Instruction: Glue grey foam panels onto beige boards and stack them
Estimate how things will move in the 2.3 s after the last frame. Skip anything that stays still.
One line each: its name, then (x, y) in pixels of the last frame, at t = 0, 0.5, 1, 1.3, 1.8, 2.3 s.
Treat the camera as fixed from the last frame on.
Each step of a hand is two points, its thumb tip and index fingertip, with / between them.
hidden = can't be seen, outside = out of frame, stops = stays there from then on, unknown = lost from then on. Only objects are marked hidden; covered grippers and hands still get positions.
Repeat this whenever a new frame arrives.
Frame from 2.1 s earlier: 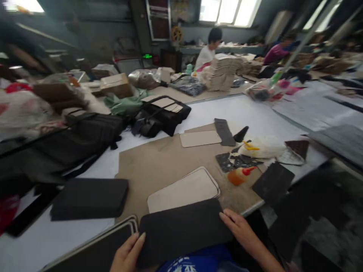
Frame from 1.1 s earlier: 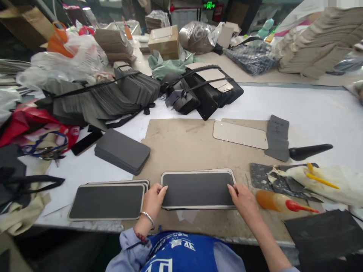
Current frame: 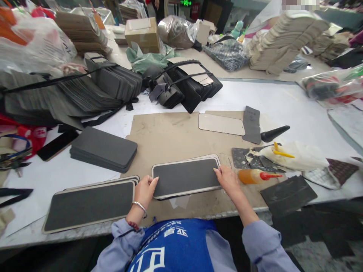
left hand: (157, 178)/(154, 186) (158, 178)/(154, 185) (167, 180)/(165, 175) (189, 181)/(189, 167) stops
right hand: (216, 169)/(218, 173) (216, 170)/(218, 174) (215, 170)/(218, 175) (215, 170)/(218, 175) (214, 162)/(221, 155) (202, 168)/(205, 152)

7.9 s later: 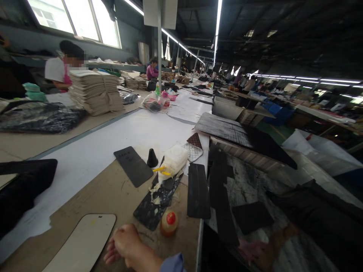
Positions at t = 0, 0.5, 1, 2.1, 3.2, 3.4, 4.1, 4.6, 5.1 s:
beige board: (82, 246) outside hidden outside outside stops
right hand: (112, 233)/(109, 238) (106, 267)/outside (115, 267)/outside outside outside outside unknown

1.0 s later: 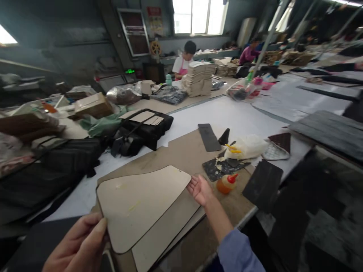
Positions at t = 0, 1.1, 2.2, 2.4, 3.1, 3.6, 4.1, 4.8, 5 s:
beige board: (142, 202) (166, 222) (164, 220) stops
grey foam panel: (48, 240) (48, 240) (40, 249) (39, 250) (68, 251) (156, 259) (167, 219) (168, 221) (172, 218)
right hand: (196, 175)/(190, 175) (203, 200)/(204, 193) (187, 205)/(191, 197) (183, 210)/(184, 205) outside (188, 215)/(196, 218) (191, 193)/(196, 197) stops

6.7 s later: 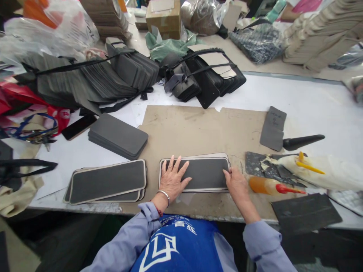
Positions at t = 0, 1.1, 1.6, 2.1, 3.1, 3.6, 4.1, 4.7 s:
beige board: (195, 175) (195, 175) (195, 175) (195, 175) (203, 174) (175, 175) (120, 185) (89, 187)
grey foam panel: (195, 175) (170, 168) (183, 170) (198, 172) (209, 171) (193, 166) (152, 173) (121, 179)

